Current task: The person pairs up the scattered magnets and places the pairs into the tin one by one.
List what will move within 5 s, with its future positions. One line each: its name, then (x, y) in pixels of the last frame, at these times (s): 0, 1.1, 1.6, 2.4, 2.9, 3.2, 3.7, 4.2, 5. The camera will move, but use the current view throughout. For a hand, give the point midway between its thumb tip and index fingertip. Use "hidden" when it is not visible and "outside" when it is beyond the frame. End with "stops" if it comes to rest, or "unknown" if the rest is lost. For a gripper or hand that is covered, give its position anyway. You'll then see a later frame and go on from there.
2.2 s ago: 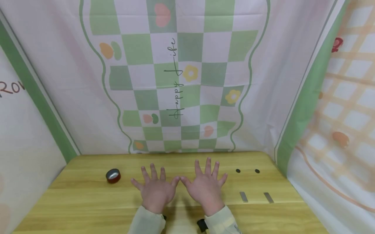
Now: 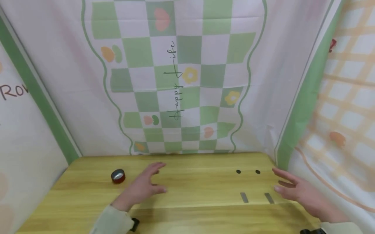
rectangular silver magnet: (269, 198) (269, 198) (266, 196) (264, 198) (263, 197) (263, 197) (257, 198) (251, 198) (252, 198)
left hand: (174, 176) (245, 197) (252, 197) stops
right hand: (282, 178) (274, 196) (271, 196) (270, 197) (270, 197) (269, 198) (263, 200) (258, 200) (258, 200)

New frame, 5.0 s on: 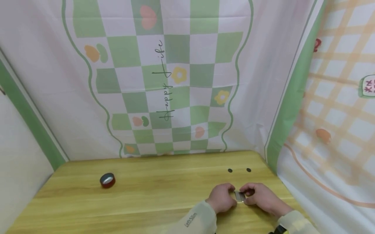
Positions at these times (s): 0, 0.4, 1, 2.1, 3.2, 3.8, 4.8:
left hand: (244, 197) (241, 201) (209, 201) (109, 177) (119, 181) stops

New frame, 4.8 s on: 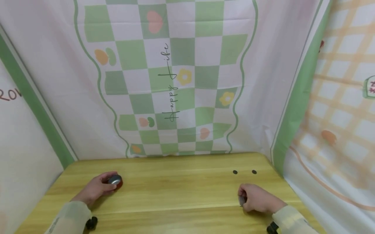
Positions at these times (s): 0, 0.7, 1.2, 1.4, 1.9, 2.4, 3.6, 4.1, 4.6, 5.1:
small round red tin: (115, 182) (115, 182) (115, 183) (116, 183) (123, 189) (132, 192) (153, 200) (162, 203) (167, 204) (165, 204)
rectangular silver magnet: (241, 200) (241, 200) (244, 199) (244, 198) (239, 189) (229, 187) (194, 185) (182, 186) (175, 193) (169, 199)
rectangular silver magnet: (244, 200) (244, 199) (247, 196) (247, 195) (241, 186) (230, 184) (199, 185) (187, 187) (179, 192) (173, 198)
left hand: (125, 180) (125, 180) (125, 180) (125, 181) (133, 187) (143, 191) (164, 198) (174, 200) (179, 201) (179, 201)
right hand: (250, 203) (248, 201) (249, 196) (251, 196) (245, 188) (235, 187) (200, 183) (189, 185) (183, 192) (176, 198)

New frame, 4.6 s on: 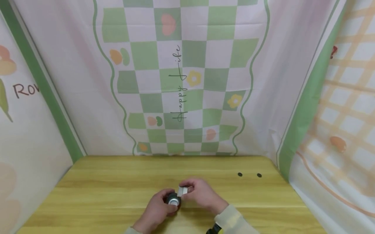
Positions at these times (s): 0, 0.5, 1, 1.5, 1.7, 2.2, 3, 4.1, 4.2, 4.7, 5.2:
small round red tin: (173, 201) (172, 201) (171, 200) (171, 200) (171, 200) (171, 201) (172, 202) (166, 197) stops
rectangular silver magnet: (180, 191) (174, 197) (172, 199) hidden hidden hidden hidden hidden hidden hidden hidden
rectangular silver magnet: (185, 190) (179, 196) (175, 198) hidden hidden hidden hidden hidden hidden hidden hidden
left hand: (184, 200) (185, 199) (184, 199) (184, 200) (184, 199) (185, 200) (185, 199) (176, 196) (175, 192) (210, 186) (231, 188)
right hand: (188, 191) (181, 197) (180, 198) (181, 197) (180, 197) (181, 199) (183, 196) (222, 187) (231, 186) (271, 176) (275, 180)

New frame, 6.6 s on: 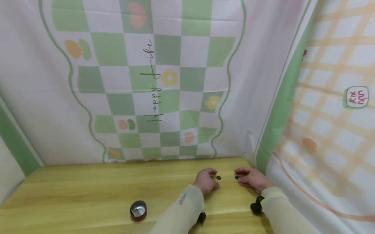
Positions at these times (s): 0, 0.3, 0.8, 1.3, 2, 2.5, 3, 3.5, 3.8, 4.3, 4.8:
round black magnet: (219, 177) (219, 179) (221, 182) (221, 185) (219, 188) stops
round black magnet: (237, 177) (235, 178) (231, 181) (224, 186) (221, 189) (221, 189) (221, 189) (220, 189) stops
left hand: (226, 179) (228, 181) (229, 183) (227, 184) (225, 188) (220, 184) (165, 186) (143, 203) (146, 205) (150, 208) (150, 209)
right hand: (244, 176) (242, 177) (238, 181) (231, 185) (228, 187) (228, 185) (227, 185) (224, 185) (222, 186) (222, 188) (223, 189)

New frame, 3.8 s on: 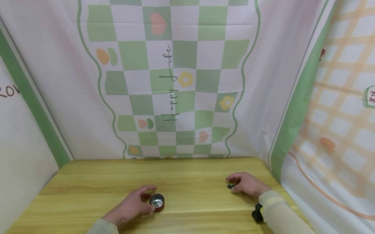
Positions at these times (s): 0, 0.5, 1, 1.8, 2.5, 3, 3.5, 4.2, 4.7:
round black magnet: (229, 187) (229, 186) (230, 187) (231, 185) (231, 186) (231, 187) (231, 187) (224, 185) (203, 179)
round black magnet: (232, 187) (231, 186) (232, 185) (232, 185) (232, 186) (233, 186) (232, 186) (225, 185) (204, 178)
right hand: (236, 185) (235, 187) (236, 188) (237, 187) (239, 188) (238, 187) (239, 188) (231, 187) (211, 179)

